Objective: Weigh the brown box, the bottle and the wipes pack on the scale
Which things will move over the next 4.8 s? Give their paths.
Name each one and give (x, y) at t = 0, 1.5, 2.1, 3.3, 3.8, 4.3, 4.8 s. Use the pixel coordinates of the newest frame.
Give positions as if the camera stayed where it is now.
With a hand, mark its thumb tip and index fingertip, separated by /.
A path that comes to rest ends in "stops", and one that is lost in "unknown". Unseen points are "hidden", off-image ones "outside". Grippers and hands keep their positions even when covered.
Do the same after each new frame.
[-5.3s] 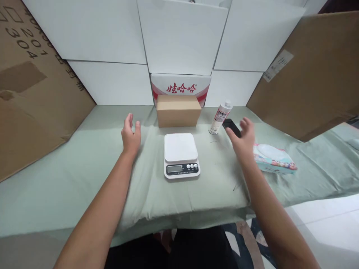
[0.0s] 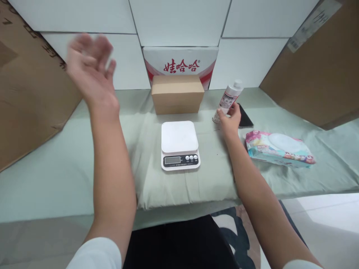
small brown cardboard box: (178, 94) (177, 117) (177, 117) (179, 119) (176, 83) (174, 93) (174, 93)
left hand: (85, 62)/(89, 38) (132, 130)/(139, 127) (129, 128)/(138, 126) (133, 126)/(140, 130) (145, 106)/(143, 99) (147, 111)/(143, 105) (147, 112)/(143, 106)
right hand: (217, 107)/(228, 102) (204, 135)/(214, 114) (205, 135)/(214, 115) (210, 135)/(214, 114) (205, 99)/(209, 77) (216, 110)/(234, 91) (208, 109)/(218, 103)

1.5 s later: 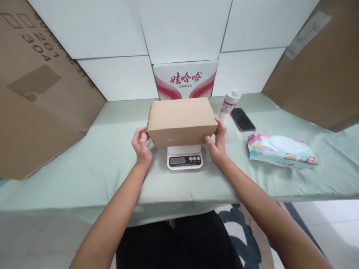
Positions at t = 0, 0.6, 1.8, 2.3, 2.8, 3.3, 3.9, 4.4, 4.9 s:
small brown cardboard box: (182, 122) (181, 122) (183, 124) (180, 93) (179, 102) stops
white bottle with red label: (229, 106) (229, 106) (229, 106) (229, 106) (229, 106) (227, 103) (185, 120) (184, 121) (223, 100)
left hand: (144, 133)/(149, 131) (141, 132)/(148, 130) (145, 130)/(150, 133) (154, 113)/(153, 107) (156, 118)/(152, 113) (156, 118)/(152, 114) (156, 116)/(153, 114) stops
right hand: (206, 137)/(214, 119) (207, 137)/(214, 120) (211, 137)/(214, 119) (205, 106)/(209, 87) (216, 115)/(232, 98) (210, 115)/(219, 109) (178, 136)/(185, 116) (194, 123)/(192, 120) (214, 110)/(219, 104)

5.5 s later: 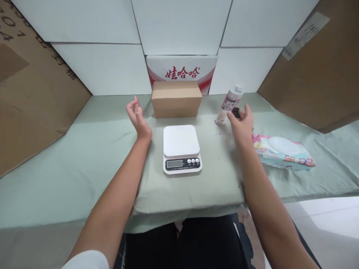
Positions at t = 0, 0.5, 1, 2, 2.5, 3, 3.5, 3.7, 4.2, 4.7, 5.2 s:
colorful wet wipes pack: (282, 152) (285, 155) (227, 134) (183, 133) (182, 132) (182, 132) (182, 133) (182, 132) (182, 133) (187, 133) (267, 147)
left hand: (142, 106)/(141, 104) (285, 169)/(264, 126) (225, 152)/(216, 109) (169, 151)/(162, 116) (171, 151)/(163, 118) (172, 150)/(163, 118) (172, 150)/(164, 117) (172, 150)/(164, 117) (172, 150)/(163, 117) (179, 153)/(168, 118) (260, 159)/(253, 128)

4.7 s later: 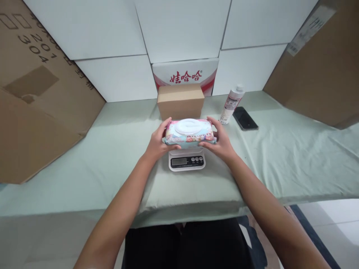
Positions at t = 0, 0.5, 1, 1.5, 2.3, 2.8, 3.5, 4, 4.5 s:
small brown cardboard box: (181, 102) (181, 102) (181, 102) (182, 101) (188, 120) (188, 120) stops
colorful wet wipes pack: (190, 132) (271, 144) stops
left hand: (182, 151)/(172, 119) (265, 156)/(256, 125) (160, 104)/(155, 101) (158, 111)/(161, 107) (153, 143)/(156, 133) (153, 138)/(157, 130) stops
right hand: (199, 146)/(206, 118) (277, 152)/(282, 134) (229, 122)/(229, 109) unknown

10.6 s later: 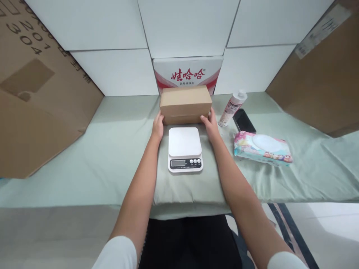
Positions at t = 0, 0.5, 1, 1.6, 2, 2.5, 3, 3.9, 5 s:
small brown cardboard box: (185, 105) (183, 106) (182, 106) (182, 106) (182, 106) (182, 106) (182, 106) (182, 106) (188, 116)
white bottle with red label: (232, 108) (232, 108) (232, 108) (231, 102) (189, 124) (188, 124) (195, 120) (231, 107) (231, 106)
left hand: (164, 111)/(168, 108) (154, 110)/(153, 102) unknown
right hand: (201, 113)/(205, 102) (199, 116)/(203, 105) (207, 115)/(215, 102) (207, 121)/(215, 111) (182, 139)/(185, 129) (187, 135)/(188, 123) (188, 134)/(193, 125) (218, 115)/(236, 106) (207, 141)/(226, 114)

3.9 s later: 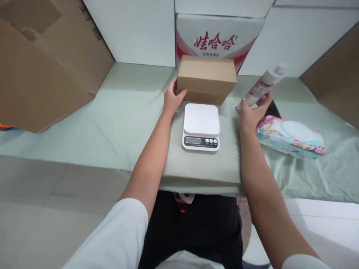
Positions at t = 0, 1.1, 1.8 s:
small brown cardboard box: (206, 80) (217, 84) (208, 103)
left hand: (188, 89)/(180, 77) (179, 113)/(176, 90) (174, 122)/(172, 102)
right hand: (243, 96)/(266, 87) (233, 117)/(262, 88) (231, 132)/(250, 110)

